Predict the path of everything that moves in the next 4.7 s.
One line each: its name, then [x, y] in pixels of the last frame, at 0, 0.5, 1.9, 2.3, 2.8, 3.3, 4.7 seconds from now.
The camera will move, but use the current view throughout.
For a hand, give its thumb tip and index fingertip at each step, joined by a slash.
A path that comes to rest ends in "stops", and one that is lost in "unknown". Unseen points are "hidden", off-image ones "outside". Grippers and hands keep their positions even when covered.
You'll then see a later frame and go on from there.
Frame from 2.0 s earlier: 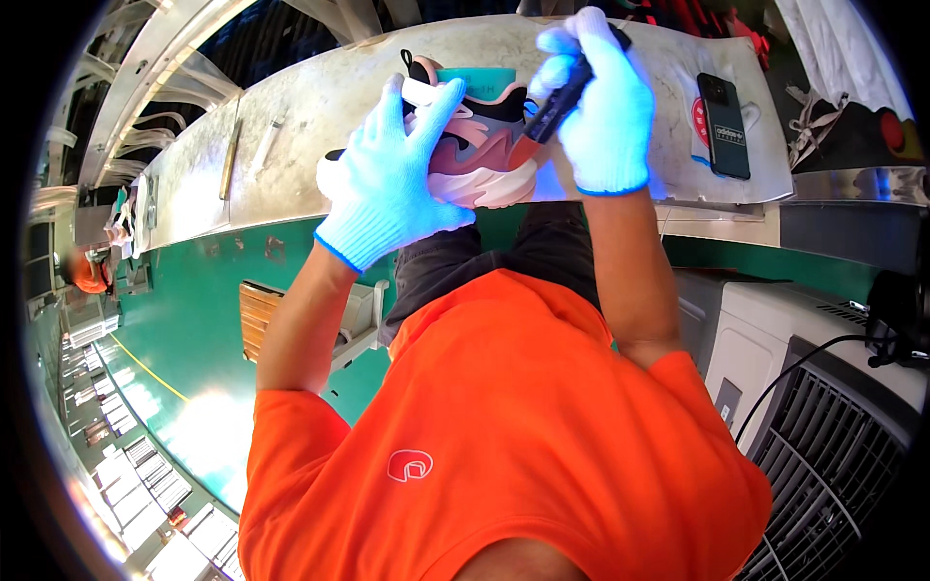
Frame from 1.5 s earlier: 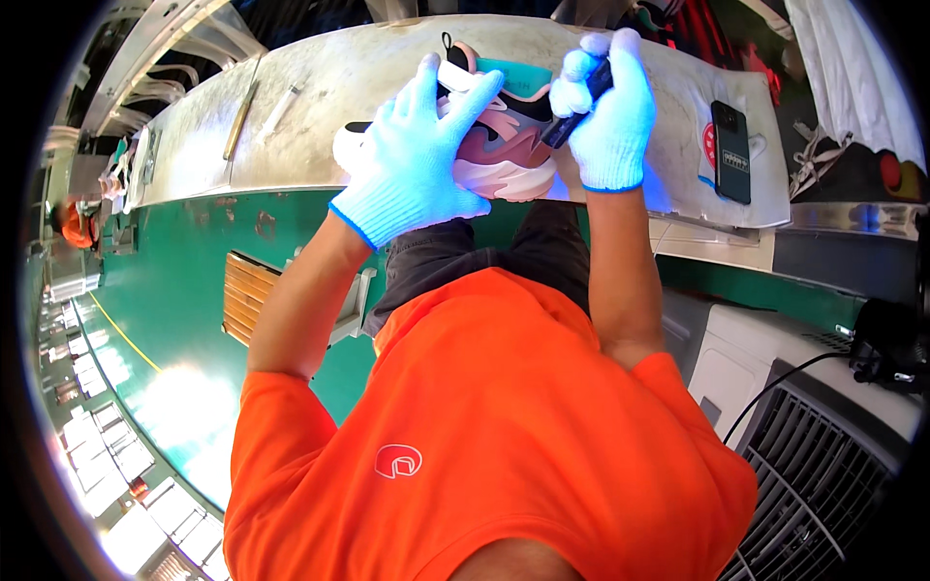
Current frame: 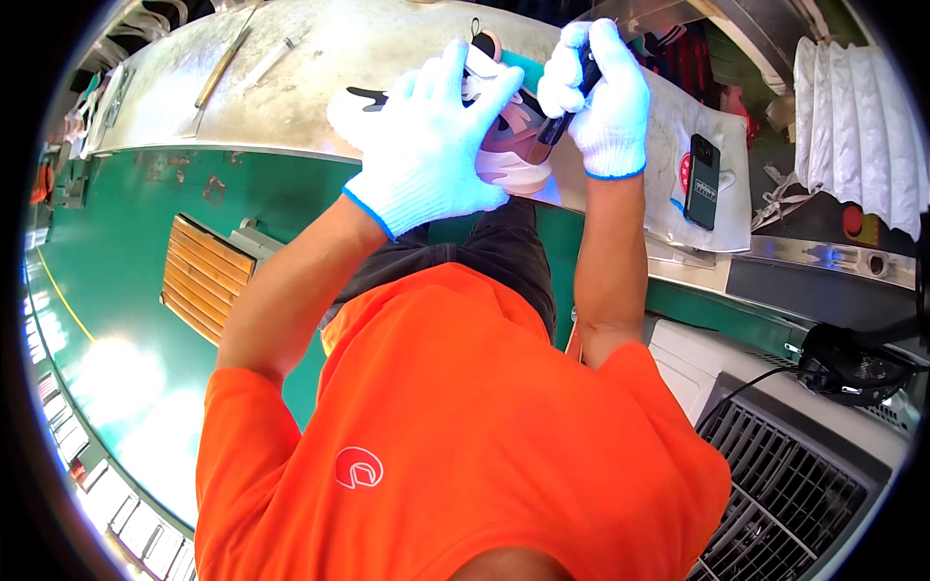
pink, white and black sneaker with sole on a teal last: [468, 125] [471, 134] [456, 134] [452, 130] [440, 122] [456, 127] [459, 114]
black-handled knife: [573, 99] [616, 119] stops
left hand: [492, 175]/[522, 74] [493, 181]/[508, 92] [458, 184]/[494, 107] [457, 182]/[488, 107] [359, 159]/[328, 70] [454, 161]/[429, 79] [359, 90]/[365, 78]
right hand: [613, 27]/[572, 39] [600, 122]/[628, 98] [473, 181]/[516, 118] [453, 169]/[537, 108] [486, 148]/[499, 122] [487, 144]/[512, 112] [526, 109]/[537, 94]

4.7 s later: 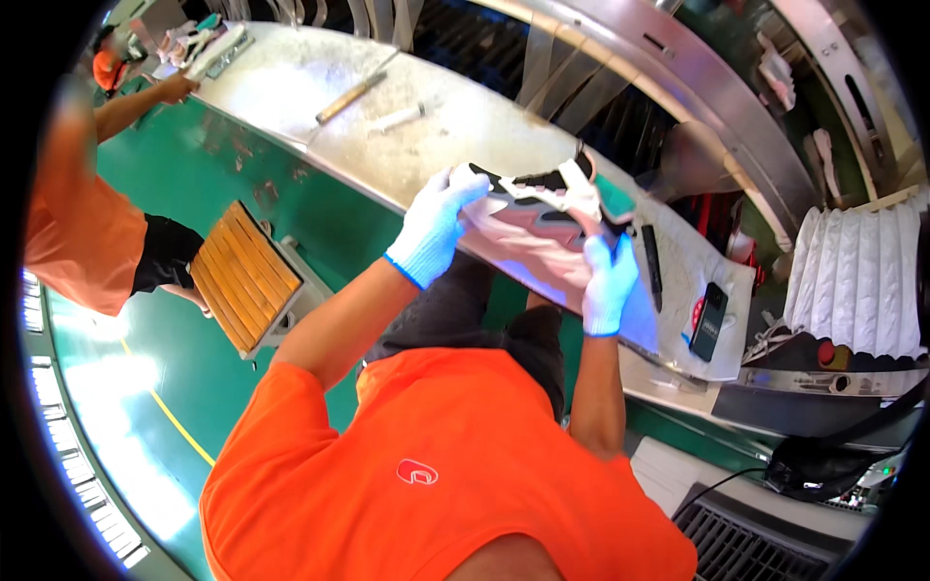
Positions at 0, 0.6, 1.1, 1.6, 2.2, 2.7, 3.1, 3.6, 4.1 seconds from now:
pink, white and black sneaker with sole on a teal last: [541, 229] [529, 272] [540, 262] [532, 266] [530, 187] [547, 189] [540, 185] [553, 198] [542, 232]
black-handled knife: [652, 266] [652, 266] [652, 266] [652, 266] [652, 266] [601, 283] [607, 260] [650, 263] [642, 287]
left hand: [475, 182]/[476, 172] [529, 261]/[544, 181] [532, 241]/[548, 176] [518, 235]/[547, 189] [477, 153]/[474, 159] [523, 214]/[519, 152] [515, 209]/[507, 155] [515, 232]/[532, 173] [468, 205]/[467, 125]
right hand: [590, 240]/[599, 229] [556, 321]/[572, 272] [561, 319]/[578, 270] [557, 312]/[572, 268] [627, 222]/[670, 216] [589, 260]/[593, 257] [585, 236]/[578, 240] [631, 255]/[662, 244] [609, 278]/[572, 222]

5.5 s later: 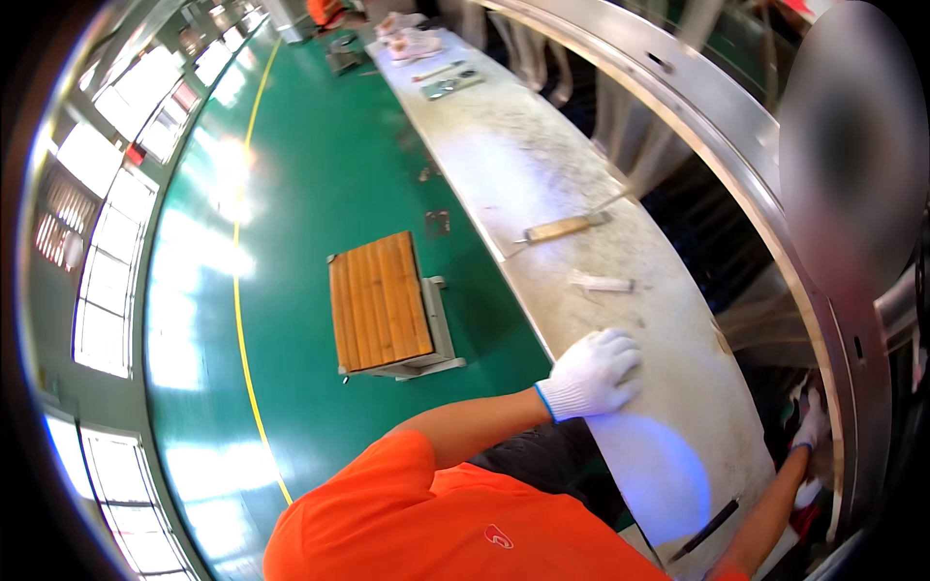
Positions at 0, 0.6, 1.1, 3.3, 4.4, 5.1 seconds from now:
pink, white and black sneaker upper on a teal last: hidden [717, 441] [642, 439] [621, 430] [689, 527] [659, 547]
white shoe sole with pink tread: hidden hidden [920, 302] [670, 465] [641, 550] [610, 573]
left hand: [636, 384]/[636, 359] [640, 435]/[694, 405] [612, 481]/[644, 418] [557, 505]/[593, 470] [644, 547]/[656, 554] outside/[603, 574]
right hand: [813, 389]/[823, 402] [748, 481]/[741, 456] unknown

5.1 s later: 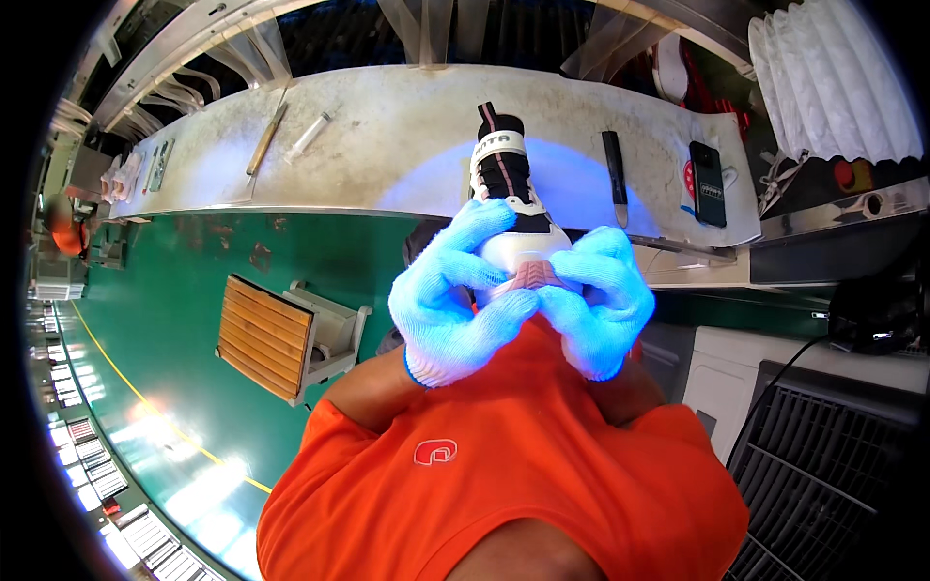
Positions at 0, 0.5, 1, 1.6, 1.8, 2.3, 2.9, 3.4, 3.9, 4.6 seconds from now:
pink, white and black sneaker upper on a teal last: [509, 203] [518, 197] [513, 205] [502, 188] [501, 186] [513, 180] [475, 186] [463, 180] [453, 154] [470, 150]
white shoe sole with pink tread: [532, 282] [545, 278] [528, 287] [492, 276] [490, 277] [494, 261] [455, 253] [455, 245] [445, 206] [462, 201]
left hand: [533, 300]/[500, 282] [546, 295]/[513, 276] [505, 297]/[461, 260] [450, 274]/[476, 225] [461, 253]/[471, 218] [487, 289]/[479, 216] [448, 262]/[429, 205] [419, 241]/[404, 194] [442, 213]/[412, 161] [445, 190]/[414, 143]
right hand: [529, 289]/[551, 265] [545, 282]/[563, 261] [515, 305]/[554, 230] [462, 283]/[500, 200] [451, 282]/[483, 201] [462, 267]/[521, 176] [415, 259]/[471, 181] [436, 262]/[474, 195] [413, 225]/[451, 152] [447, 226]/[487, 195]

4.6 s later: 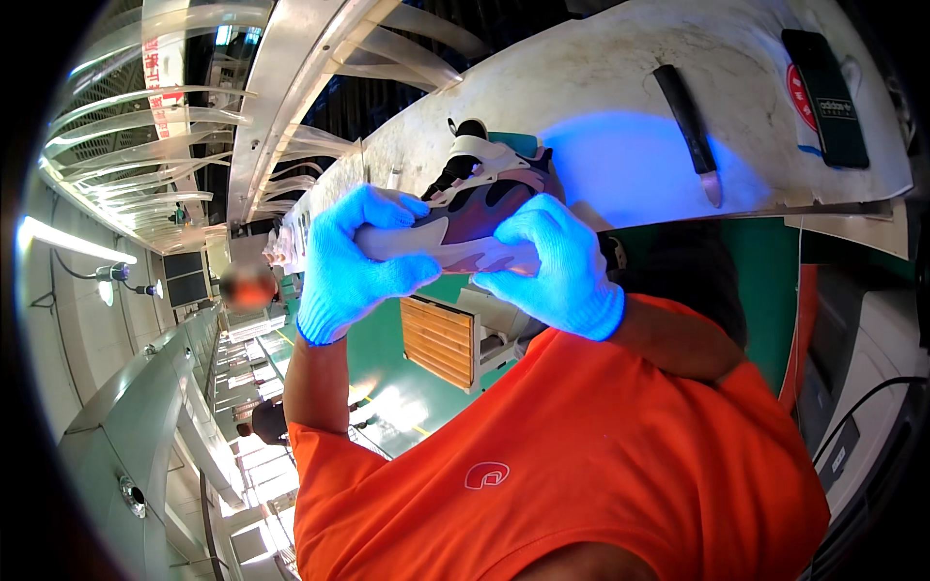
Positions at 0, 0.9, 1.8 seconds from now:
white shoe sole with pink tread: [477, 259] [481, 241] [483, 236]
left hand: [436, 271]/[402, 232] [453, 260]/[410, 205] [426, 259]/[392, 201]
right hand: [486, 274]/[507, 237] [484, 262]/[503, 180] [497, 249]/[525, 208]

